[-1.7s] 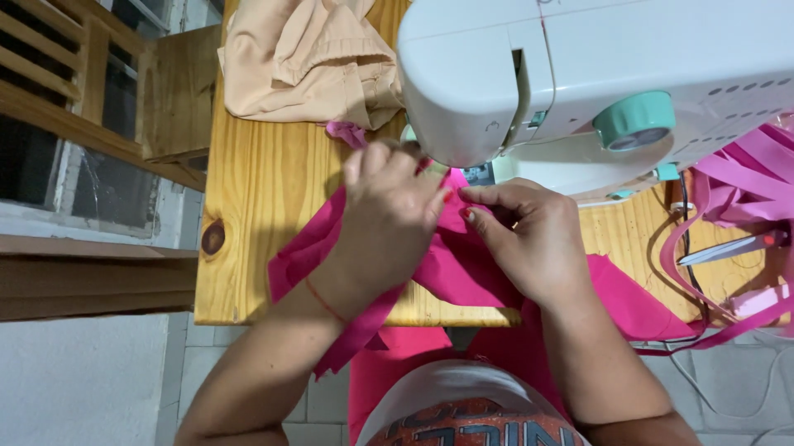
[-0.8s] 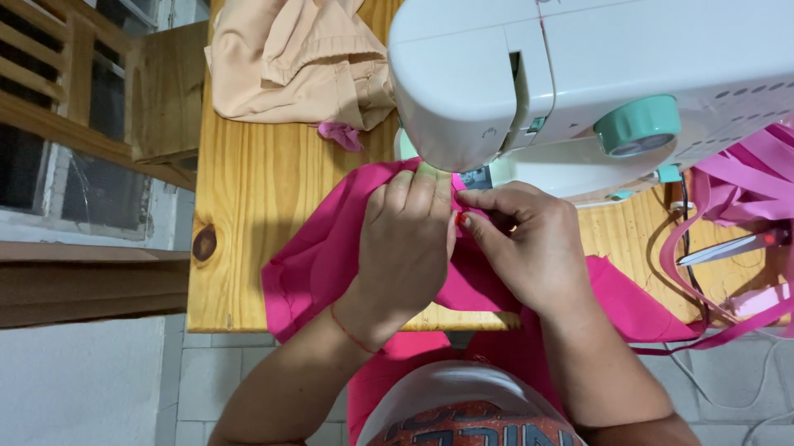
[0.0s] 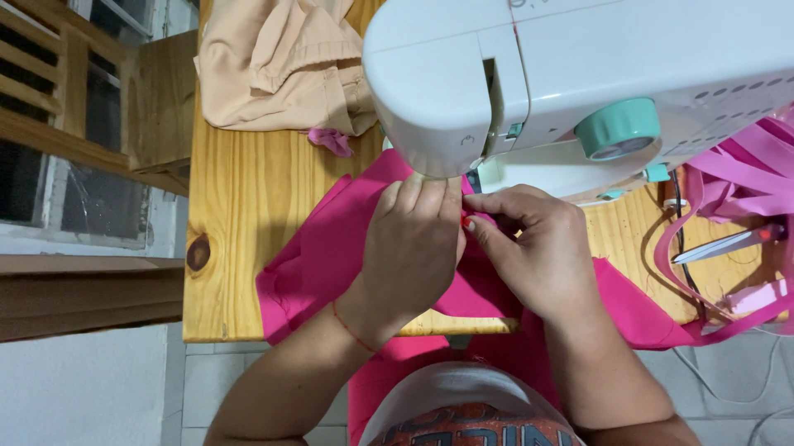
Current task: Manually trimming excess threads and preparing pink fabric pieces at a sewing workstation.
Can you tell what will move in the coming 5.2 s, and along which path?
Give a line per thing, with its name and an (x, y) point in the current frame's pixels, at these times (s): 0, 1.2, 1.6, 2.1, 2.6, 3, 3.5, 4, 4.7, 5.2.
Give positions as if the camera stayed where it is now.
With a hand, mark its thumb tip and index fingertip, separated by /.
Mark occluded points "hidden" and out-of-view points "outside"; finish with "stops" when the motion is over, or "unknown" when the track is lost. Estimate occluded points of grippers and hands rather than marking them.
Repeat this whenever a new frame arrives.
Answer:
bright pink fabric piece: (466, 275) (471, 263) (470, 261) (471, 260) (466, 266) (468, 265) (464, 260) (462, 262) (455, 265) (446, 268)
left hand: (449, 222)/(454, 179) (445, 217)/(454, 185) (447, 218)/(455, 189) (445, 216)/(454, 191) (448, 218)/(458, 182) (448, 222)/(460, 178) (445, 228)/(462, 182) (450, 221)/(455, 188) (455, 235)/(455, 188) (460, 253)/(457, 183)
right hand: (471, 220)/(468, 197) (498, 185)/(494, 170) (512, 134)/(488, 118) (503, 181)/(501, 182) (482, 197)/(475, 191) (486, 196)/(476, 190) (484, 208)/(476, 190) (493, 213)/(493, 200) (477, 217)/(469, 200) (475, 213)/(470, 193)

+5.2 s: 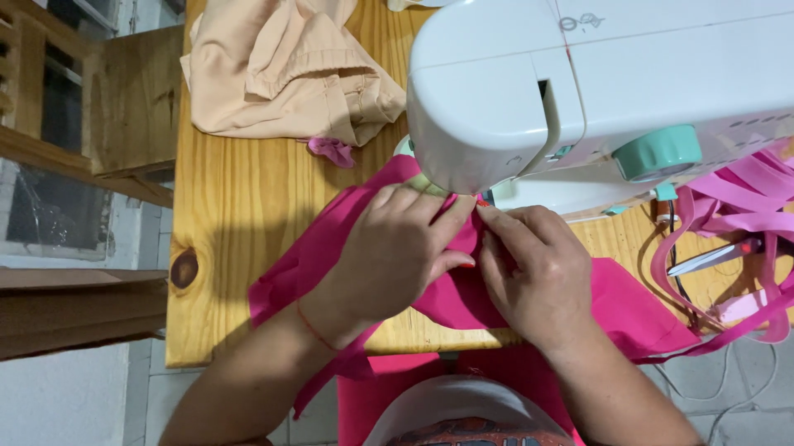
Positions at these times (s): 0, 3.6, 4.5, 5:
left hand: (467, 266)/(468, 197) (460, 279)/(466, 199) (461, 289)/(460, 204) (458, 288)/(467, 204)
right hand: (486, 227)/(483, 207) (490, 273)/(531, 234) (517, 231)/(503, 211) (523, 226)/(501, 206)

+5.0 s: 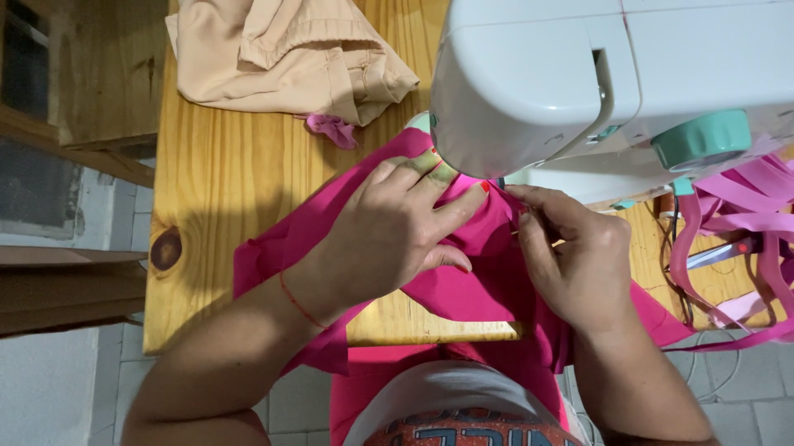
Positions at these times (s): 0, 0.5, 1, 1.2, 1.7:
right hand: (532, 215)/(511, 193) (508, 222)/(502, 192) (495, 227)/(489, 201) (484, 230)/(488, 199) (485, 231)/(492, 202)

